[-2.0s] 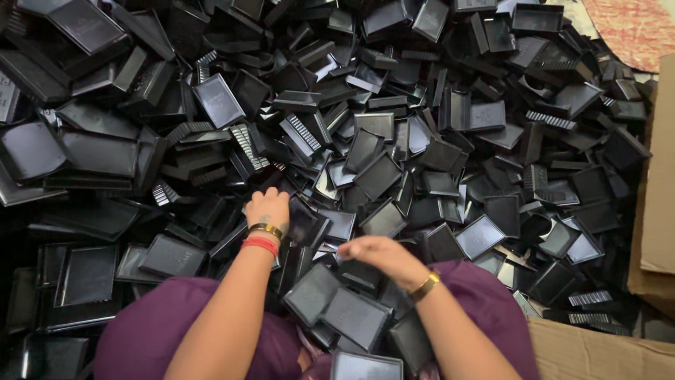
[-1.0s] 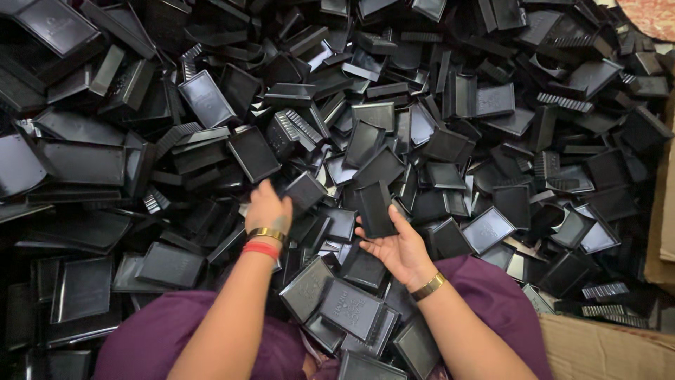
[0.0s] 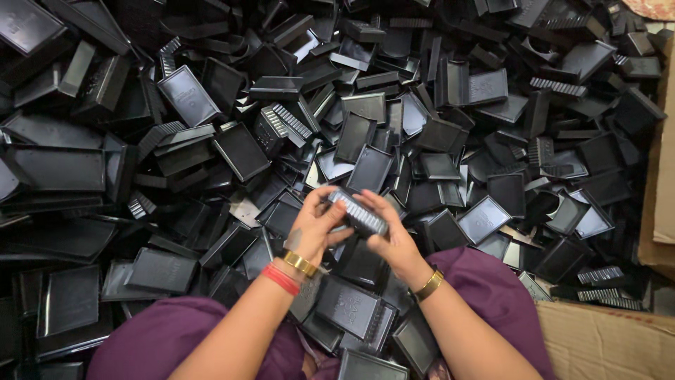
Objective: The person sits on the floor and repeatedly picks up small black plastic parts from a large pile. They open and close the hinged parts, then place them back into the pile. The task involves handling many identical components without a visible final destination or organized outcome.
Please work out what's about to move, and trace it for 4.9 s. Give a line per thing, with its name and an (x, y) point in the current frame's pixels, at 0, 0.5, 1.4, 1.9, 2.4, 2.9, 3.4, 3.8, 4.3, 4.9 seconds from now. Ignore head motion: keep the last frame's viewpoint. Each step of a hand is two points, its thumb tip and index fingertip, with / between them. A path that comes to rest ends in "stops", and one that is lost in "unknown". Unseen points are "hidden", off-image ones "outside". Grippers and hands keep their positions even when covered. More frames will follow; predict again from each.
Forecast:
black ribbed plastic case: (359, 213) (411, 356) (411, 356) (411, 356) (411, 356) (411, 356) (411, 356) (411, 356) hidden hidden
black ribbed plastic case: hidden hidden (370, 203) (345, 218) (367, 207) (356, 217) (341, 366) hidden hidden hidden
black plastic lid: hidden hidden (309, 208) (318, 204) (339, 202) hidden hidden hidden hidden hidden
black ribbed plastic case: (243, 151) (243, 151) (243, 151) (243, 151) (243, 151) (243, 151) (252, 160) (382, 209) (390, 198) (380, 204)
left hand: (340, 207)/(338, 195) (305, 218)/(292, 207) (288, 201)/(272, 200) (314, 197)/(304, 185) (348, 204)/(341, 178) (345, 211)/(341, 191) (268, 184)/(265, 180) (335, 198)/(332, 200) (281, 221)/(261, 207) (253, 209)/(249, 210)
right hand: (366, 232)/(363, 202) (381, 249)/(350, 250) (385, 204)/(367, 201) (362, 240)/(352, 206) (390, 215)/(374, 192) (361, 239)/(364, 203) (371, 244)/(353, 220) (372, 223)/(377, 196) (409, 197)/(378, 197) (394, 202)/(368, 203)

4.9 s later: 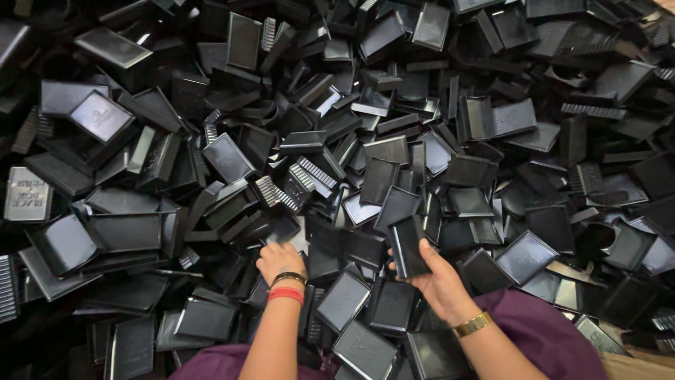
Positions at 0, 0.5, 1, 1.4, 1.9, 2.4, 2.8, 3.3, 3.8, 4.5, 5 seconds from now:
black ribbed plastic case: (409, 247) (394, 246) (399, 248) (403, 242) (384, 269) outside stops
black plastic lid: hidden (379, 250) (387, 267) (387, 268) hidden hidden hidden hidden hidden hidden hidden
black plastic case half: hidden hidden hidden hidden hidden (364, 245) (370, 260) (398, 252) hidden hidden hidden
black plastic case: hidden hidden hidden hidden hidden hidden hidden hidden (357, 242) (418, 247) (409, 249)
left hand: (289, 250)/(286, 251) (387, 262)/(374, 235) (382, 262)/(358, 241) (380, 262)/(360, 239) (384, 257)/(372, 249) (346, 263)/(317, 241) (356, 275)/(355, 238) (311, 238)/(304, 229) (345, 234)/(341, 235) (300, 244)/(300, 241) (280, 244)/(273, 234)
right hand: (425, 241)/(399, 242) (397, 265)/(403, 235) (409, 261)/(400, 239) (402, 264)/(398, 236) (411, 271)/(390, 258) (401, 251)/(386, 254) (395, 290)/(372, 261) (418, 244)/(386, 243) (418, 294)/(409, 235) (430, 250)/(412, 238) (416, 255)/(402, 235)

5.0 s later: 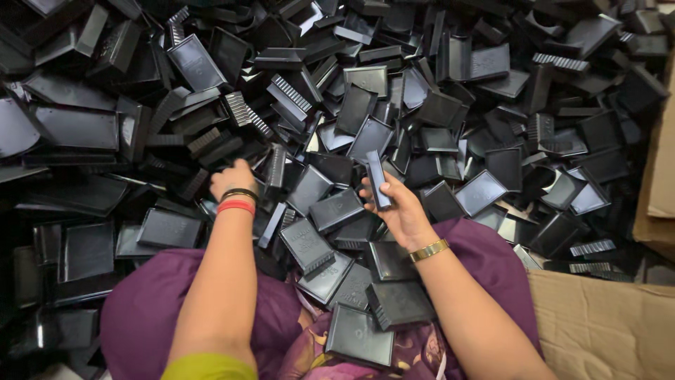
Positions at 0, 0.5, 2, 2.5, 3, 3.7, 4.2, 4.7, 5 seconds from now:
black plastic case: (378, 179) (359, 195) (396, 297) hidden hidden hidden hidden hidden hidden
black ribbed plastic case: hidden hidden hidden hidden (350, 187) (390, 182) (363, 191) (368, 179) (370, 179)
black plastic lid: hidden hidden hidden hidden hidden (284, 156) (349, 192) (359, 200) (368, 197)
left hand: (248, 174)/(242, 164) (344, 193)/(349, 162) (305, 169)/(265, 148) (270, 174)/(274, 163) (350, 174)/(341, 172) (275, 159)/(265, 149) (343, 191)/(329, 152) (355, 199)/(341, 173) (364, 194)/(343, 161)
right hand: (384, 186)/(372, 170) (371, 215)/(368, 180) (407, 230)/(366, 224) (387, 201)/(378, 200) (372, 216)/(392, 157) (408, 178)/(388, 176) (376, 206)/(363, 189) (387, 196)/(377, 180) (394, 194)/(385, 178)

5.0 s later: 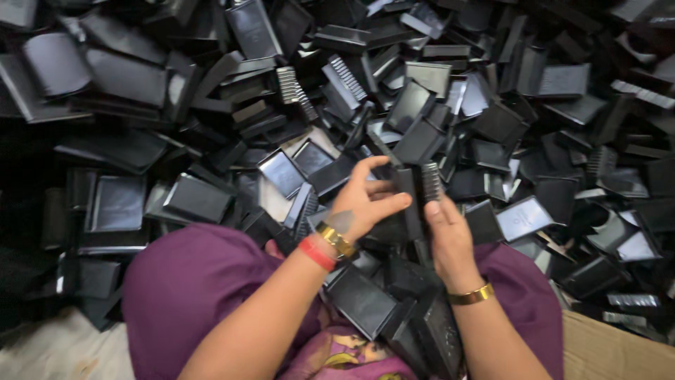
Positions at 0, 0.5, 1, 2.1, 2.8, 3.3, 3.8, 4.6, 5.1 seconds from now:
black ribbed plastic case: (427, 190) (407, 199) (335, 238) (335, 238) (335, 238) (335, 238) (335, 238) hidden hidden
black ribbed plastic case: hidden hidden hidden (440, 170) (408, 177) (409, 180) (478, 214) hidden hidden
black ribbed plastic case: hidden hidden hidden hidden hidden hidden hidden (413, 211) (481, 183)
left hand: (404, 200)/(386, 159) (397, 198)/(371, 168) (294, 140)/(273, 141) (310, 141)/(295, 151) (419, 208)/(390, 143) (421, 208)/(395, 146) (462, 245)/(447, 214) (402, 200)/(397, 209) (436, 139)/(426, 112)
right hand: (433, 204)/(425, 185) (396, 232)/(410, 194) (439, 173)/(456, 158) (434, 180)/(449, 177) (427, 192)/(422, 170) (431, 195)/(423, 174) (537, 182)/(490, 196) (387, 220)/(404, 184) (482, 182)/(468, 171)

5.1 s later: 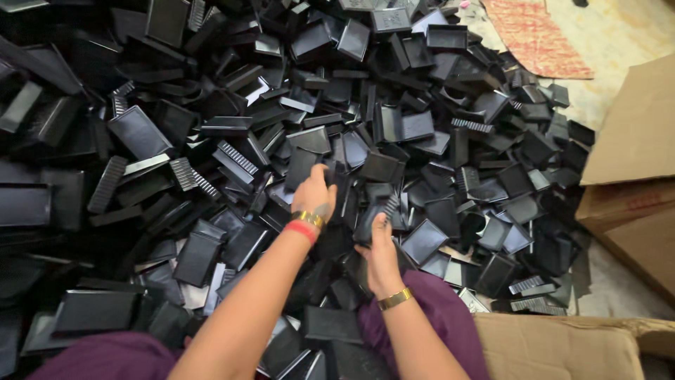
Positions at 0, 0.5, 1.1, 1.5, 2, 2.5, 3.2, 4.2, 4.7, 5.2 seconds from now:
black ribbed plastic case: (378, 220) (306, 243) (331, 228) (305, 232) (305, 302) (270, 333) (270, 333) (270, 333) (270, 333) hidden
black plastic lid: (330, 174) (286, 244) (306, 234) hidden hidden hidden hidden hidden hidden hidden
black ribbed plastic case: hidden hidden hidden hidden hidden (283, 216) (331, 240) (307, 241) (325, 235) (252, 308)
left hand: (339, 190)/(325, 169) (287, 251)/(278, 218) (312, 250)/(291, 220) (310, 247)/(279, 220) (307, 247)/(300, 253) (279, 225)/(264, 211) (123, 200)/(83, 182) (304, 234)/(285, 214) (311, 235)/(304, 231) (206, 202)/(197, 200)
right hand: (382, 218)/(373, 211) (332, 244)/(317, 226) (358, 227)/(333, 223) (321, 257)/(319, 227) (376, 212)/(344, 220) (308, 266)/(330, 216) (351, 228)/(325, 231) (313, 274)/(316, 234) (345, 241)/(342, 224) (316, 260)/(317, 237)

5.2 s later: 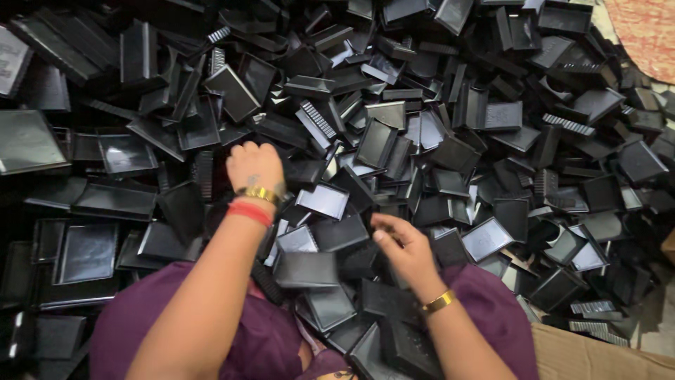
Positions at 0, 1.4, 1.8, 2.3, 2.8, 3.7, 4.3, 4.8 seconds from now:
black plastic case: hidden (371, 220) (371, 218) (438, 276) (400, 318) hidden hidden hidden
black ribbed plastic case: hidden hidden hidden hidden (341, 187) (353, 209) (365, 203) (362, 199)
black plastic lid: hidden hidden hidden hidden hidden (313, 198) (323, 182) (344, 197)
left hand: (274, 161)/(266, 157) (375, 232)/(371, 187) (382, 226)/(367, 187) (247, 165)/(243, 166) (317, 205)/(310, 200) (304, 181)/(302, 168) (330, 184)/(313, 163) (363, 208)/(337, 179)
right hand: (374, 236)/(376, 214) (391, 227)/(381, 207) (395, 230)/(389, 205) (441, 223)/(422, 251) (396, 239)/(388, 205) (363, 228)/(359, 196) (361, 221)/(379, 185) (368, 222)/(369, 200)

